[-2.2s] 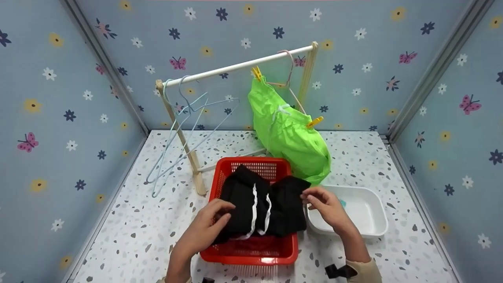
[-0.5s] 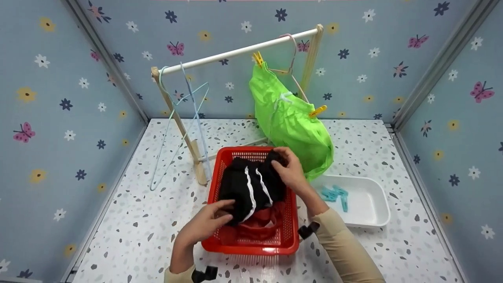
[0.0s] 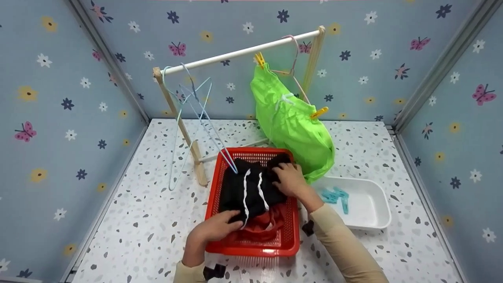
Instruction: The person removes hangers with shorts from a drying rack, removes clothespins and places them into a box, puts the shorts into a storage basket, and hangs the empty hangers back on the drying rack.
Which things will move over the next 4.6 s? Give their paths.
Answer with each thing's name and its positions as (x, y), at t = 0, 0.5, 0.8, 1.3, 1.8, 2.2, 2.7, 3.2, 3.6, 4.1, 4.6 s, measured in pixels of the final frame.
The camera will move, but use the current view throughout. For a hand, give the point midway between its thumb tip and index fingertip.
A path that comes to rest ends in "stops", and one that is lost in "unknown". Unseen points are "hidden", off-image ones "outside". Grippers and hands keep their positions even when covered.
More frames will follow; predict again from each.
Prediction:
left hand: (236, 213) (227, 210) (217, 210) (203, 207) (189, 214) (159, 190) (148, 123) (167, 98) stops
right hand: (267, 172) (272, 162) (285, 167) (308, 195) (323, 208) (327, 188) (331, 144) (321, 126) (309, 124) (302, 120) (312, 118)

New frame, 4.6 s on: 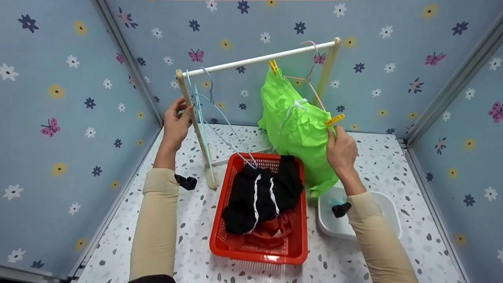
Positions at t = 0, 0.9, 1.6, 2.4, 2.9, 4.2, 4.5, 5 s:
neon green shorts: (299, 130) (331, 144) (339, 177) (302, 190) (288, 194) (265, 219) stops
pink hanger: (307, 83) (343, 91) (357, 112) (307, 138) (299, 142) (285, 177) (291, 180) (291, 179)
yellow clothespin: (335, 120) (396, 135) (439, 156) (385, 164) (377, 167) (326, 196) (328, 203) (330, 201)
yellow clothespin: (273, 66) (279, 75) (250, 104) (212, 135) (193, 143) (206, 178) (212, 180) (212, 181)
left hand: (187, 99) (186, 100) (187, 101) (171, 113) (184, 152) (199, 181) (204, 182) (205, 186)
right hand: (325, 127) (380, 140) (414, 163) (366, 168) (358, 171) (320, 187) (323, 194) (330, 195)

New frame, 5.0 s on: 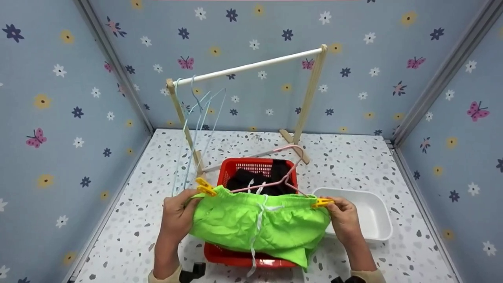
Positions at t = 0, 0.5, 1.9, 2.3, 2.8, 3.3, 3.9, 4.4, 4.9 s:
neon green shorts: (261, 224) (259, 221) (259, 221) (259, 222) (260, 223) (261, 223) (265, 223) (267, 223) (277, 227)
pink hanger: (284, 182) (277, 176) (278, 178) (277, 179) (279, 178) (283, 180) (289, 183) (308, 191) (357, 206)
yellow clothespin: (323, 203) (340, 195) (352, 189) (346, 197) (347, 204) stops
yellow clothespin: (206, 187) (207, 186) (208, 188) (208, 190) (210, 189) (214, 190) (221, 188) (236, 177) (284, 182)
left hand: (199, 192) (199, 193) (201, 195) (201, 197) (203, 197) (207, 196) (210, 195) (217, 186) (262, 182)
right hand: (322, 196) (341, 193) (344, 187) (340, 193) (340, 192) (335, 181) (357, 169) (313, 173) (278, 170)

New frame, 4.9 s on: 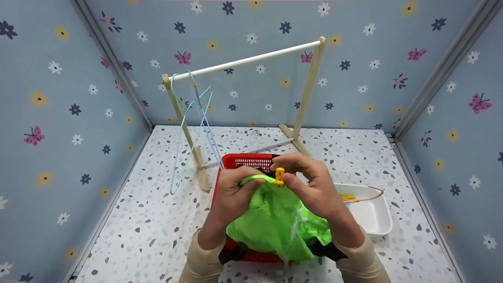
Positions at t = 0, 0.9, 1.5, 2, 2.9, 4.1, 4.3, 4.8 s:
pink hanger: (354, 201) (352, 200) (313, 196) (322, 199) (309, 194) (304, 187) stops
yellow clothespin: (280, 177) (287, 168) (299, 165) (325, 176) (364, 187) (356, 212) stops
left hand: (258, 177) (266, 168) (261, 168) (247, 172) (223, 177) (214, 176) stops
right hand: (274, 165) (280, 164) (294, 159) (315, 174) (353, 182) (342, 188) (335, 187) (316, 206)

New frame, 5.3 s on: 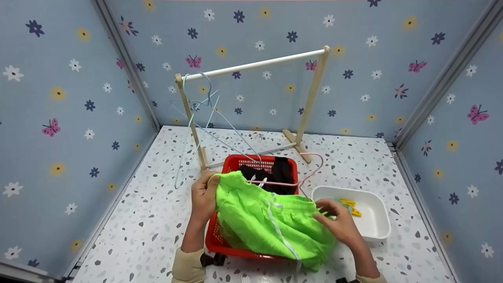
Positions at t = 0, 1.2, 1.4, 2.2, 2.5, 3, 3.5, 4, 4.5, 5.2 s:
neon green shorts: (273, 220) (269, 216) (267, 214) (272, 215) (269, 212) (262, 209) (251, 196) (254, 204) (268, 209) (278, 214)
pink hanger: (299, 186) (271, 170) (268, 170) (247, 175) (229, 169) (221, 160) (219, 140) (250, 149) (290, 163) (307, 172)
left hand: (215, 172) (245, 179) (242, 176) (221, 179) (208, 176) (199, 172) (192, 155) (224, 159) (259, 162) (280, 170)
right hand: (308, 205) (282, 177) (282, 175) (313, 179) (321, 173) (295, 177) (270, 160) (281, 182) (353, 169) (357, 185)

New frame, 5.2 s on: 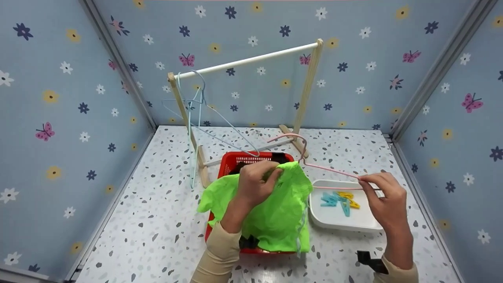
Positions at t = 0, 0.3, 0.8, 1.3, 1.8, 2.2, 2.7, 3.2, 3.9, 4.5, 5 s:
neon green shorts: (273, 209) (272, 209) (268, 208) (266, 205) (265, 205) stops
pink hanger: (303, 167) (305, 169) (309, 170) (319, 172) (339, 163) (334, 160) (317, 147) (284, 126) (252, 100) (233, 105) (237, 107)
left hand: (276, 165) (278, 167) (272, 167) (259, 162) (241, 170) (235, 167) (220, 144) (169, 96) (176, 90) stops
right hand: (353, 177) (356, 182) (360, 185) (371, 190) (385, 190) (379, 189) (358, 179) (322, 150) (289, 121) (269, 122) (271, 132)

